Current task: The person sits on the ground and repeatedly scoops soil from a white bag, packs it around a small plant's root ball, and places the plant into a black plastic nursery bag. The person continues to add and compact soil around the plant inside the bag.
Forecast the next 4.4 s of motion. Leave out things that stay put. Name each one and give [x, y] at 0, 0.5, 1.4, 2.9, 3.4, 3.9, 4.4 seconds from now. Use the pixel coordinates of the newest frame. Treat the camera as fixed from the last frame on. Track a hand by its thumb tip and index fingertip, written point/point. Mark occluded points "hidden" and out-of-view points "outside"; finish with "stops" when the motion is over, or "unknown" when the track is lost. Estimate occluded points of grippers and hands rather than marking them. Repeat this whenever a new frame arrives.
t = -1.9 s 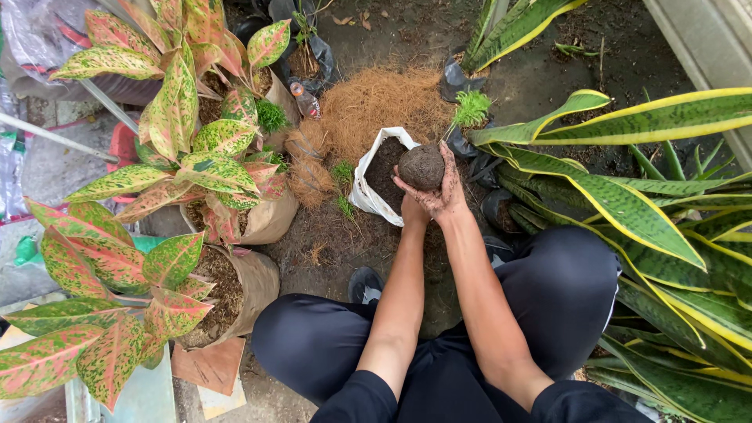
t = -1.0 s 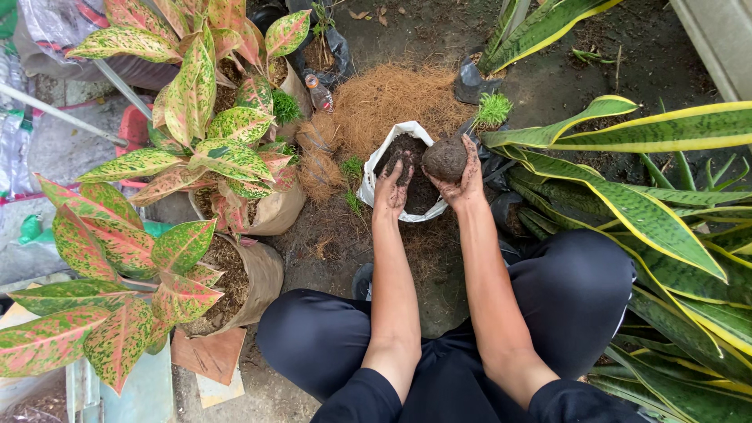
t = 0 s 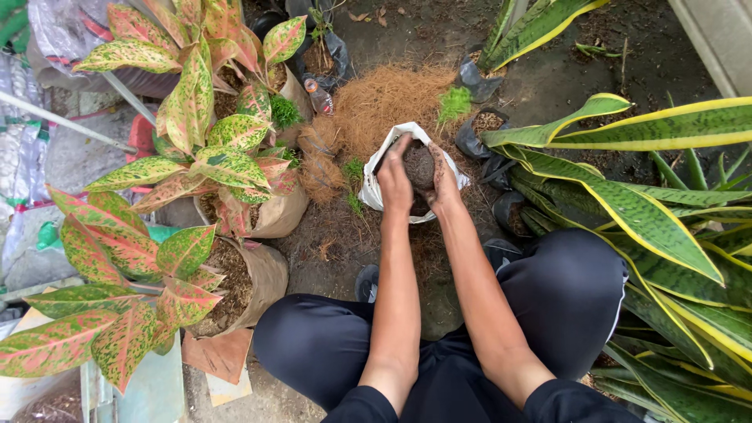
soil ball with small green seedling: [421, 167] [423, 165] [423, 169] [423, 175] [414, 173] [429, 180] [424, 176]
left hand: [391, 152]/[405, 136] [404, 154]/[413, 143] [394, 157]/[413, 147] [399, 165]/[417, 157] [360, 162]/[394, 134] [388, 164]/[423, 138] [373, 162]/[400, 122]

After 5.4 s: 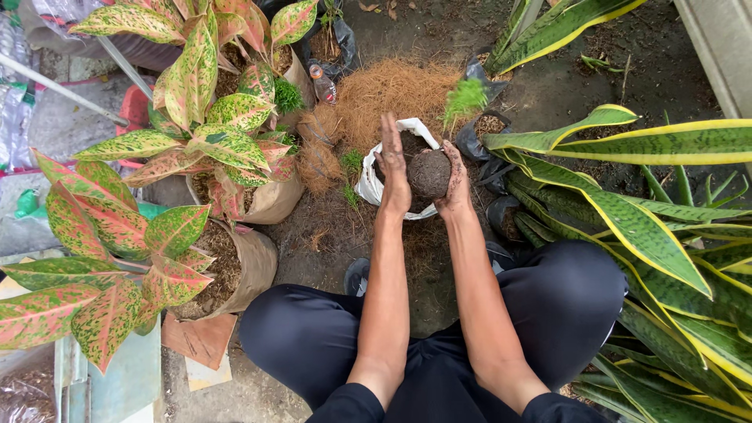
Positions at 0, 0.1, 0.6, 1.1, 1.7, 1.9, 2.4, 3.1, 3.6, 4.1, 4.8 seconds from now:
left hand: [391, 159]/[391, 116] [391, 158]/[392, 114] [407, 153]/[409, 115] [389, 146]/[406, 111] [390, 145]/[396, 117] [396, 163]/[412, 139] [416, 174]/[427, 161] [396, 164]/[414, 145] [416, 170]/[428, 152] [406, 168]/[418, 141] [426, 171]/[438, 159]
right hand: [450, 146]/[439, 141] [448, 148]/[433, 147] [443, 147]/[429, 150] [443, 152]/[427, 150] [439, 148]/[422, 148] [474, 146]/[446, 143] [446, 155]/[433, 167] [455, 146]/[427, 144] [454, 151]/[437, 150] [469, 149]/[455, 139] [449, 153]/[434, 150]

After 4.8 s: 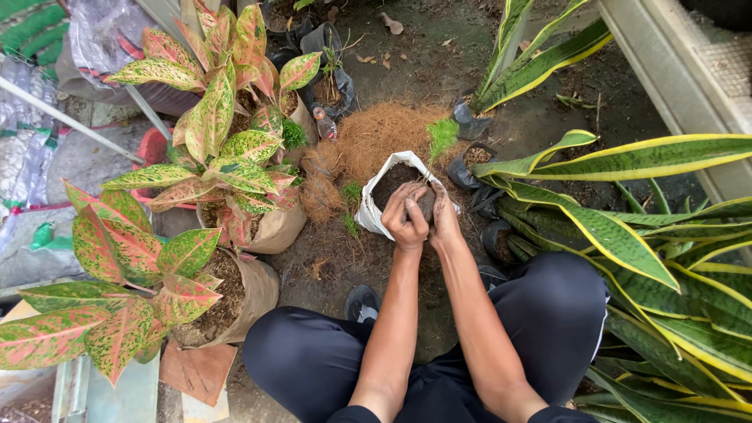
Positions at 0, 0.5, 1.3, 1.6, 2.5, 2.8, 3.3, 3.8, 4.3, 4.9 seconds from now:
soil ball with small green seedling: [424, 203] [410, 203] [416, 202] [415, 202] [432, 197] [426, 194] [410, 193] [425, 194] [417, 200] [426, 201]
left hand: [413, 194]/[424, 185] [381, 199]/[397, 186] [394, 189]/[408, 186] [390, 196]/[404, 191] [417, 189]/[430, 181] [391, 190]/[399, 165] [374, 181]/[391, 168] [385, 179]/[414, 169] [375, 179]/[400, 164] [401, 181]/[424, 180]
right hand: [435, 183]/[421, 181] [433, 182]/[417, 178] [396, 187]/[400, 188] [396, 187]/[400, 188] [446, 181]/[430, 178] [455, 178]/[441, 175] [456, 175]/[437, 165] [457, 184]/[434, 176] [448, 184]/[426, 180] [480, 187]/[459, 183]

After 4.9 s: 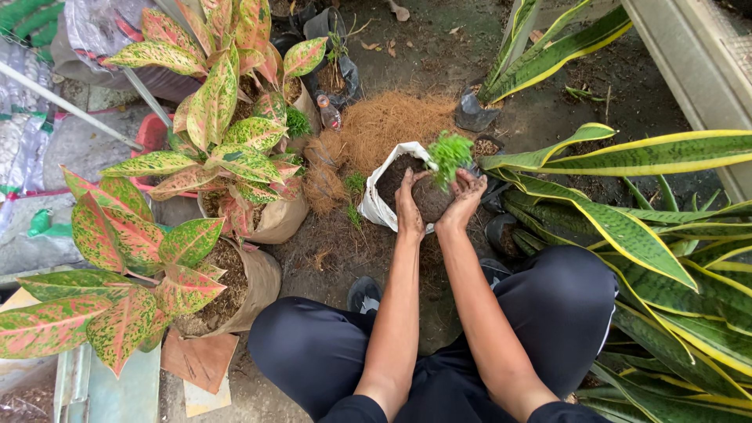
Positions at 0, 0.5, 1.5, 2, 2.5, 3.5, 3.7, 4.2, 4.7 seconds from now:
soil ball with small green seedling: [431, 195] [423, 192] [417, 185] [429, 194] [416, 190] [441, 191] [433, 198] [436, 196] [442, 198]
left hand: [407, 174]/[429, 173] [393, 182]/[409, 172] [379, 174]/[408, 167] [399, 170]/[405, 174] [379, 176]/[408, 171] [437, 204]/[426, 183] [446, 209]/[426, 189] [446, 211]/[433, 191] [404, 192]/[397, 189]
right hand: [486, 181]/[464, 177] [473, 170]/[445, 160] [448, 164]/[435, 167] [450, 170]/[431, 172] [439, 172]/[436, 172] [462, 175]/[445, 173] [454, 181]/[442, 180] [456, 180]/[440, 179] [464, 185]/[447, 180]

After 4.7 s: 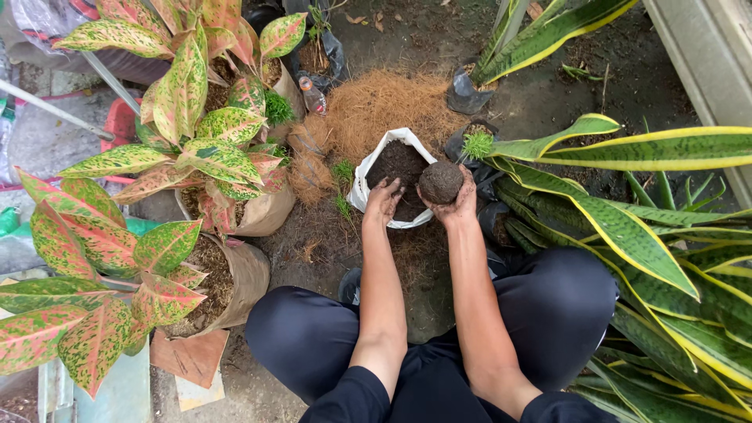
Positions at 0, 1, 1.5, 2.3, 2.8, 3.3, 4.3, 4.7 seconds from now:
soil ball with small green seedling: [441, 182] [440, 183] [439, 182] [441, 181] [444, 182] [446, 180] [416, 177] [416, 183]
left hand: [400, 175]/[393, 172] [401, 184]/[402, 167] [429, 187]/[421, 162] [426, 176]/[416, 176] [407, 171]/[405, 162] [400, 168]/[405, 164] [394, 173]/[401, 162] [372, 168]/[389, 154]
right hand: [464, 168]/[445, 163] [464, 169]/[445, 164] [463, 167]/[443, 163] [462, 165]/[444, 162] [464, 163]/[442, 161] [467, 163]/[447, 159] [430, 165]/[422, 164] [434, 164]/[420, 162]

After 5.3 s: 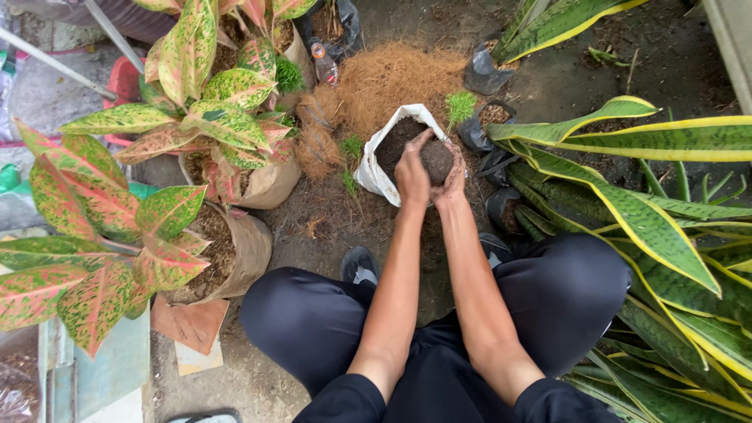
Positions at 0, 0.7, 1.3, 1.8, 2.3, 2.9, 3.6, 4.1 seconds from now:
left hand: [409, 142]/[425, 131] [430, 146]/[440, 139] [430, 142]/[438, 138] [423, 144]/[431, 136] [415, 145]/[432, 140] [396, 133]/[421, 114] [397, 137]/[426, 104] [384, 132]/[408, 96]

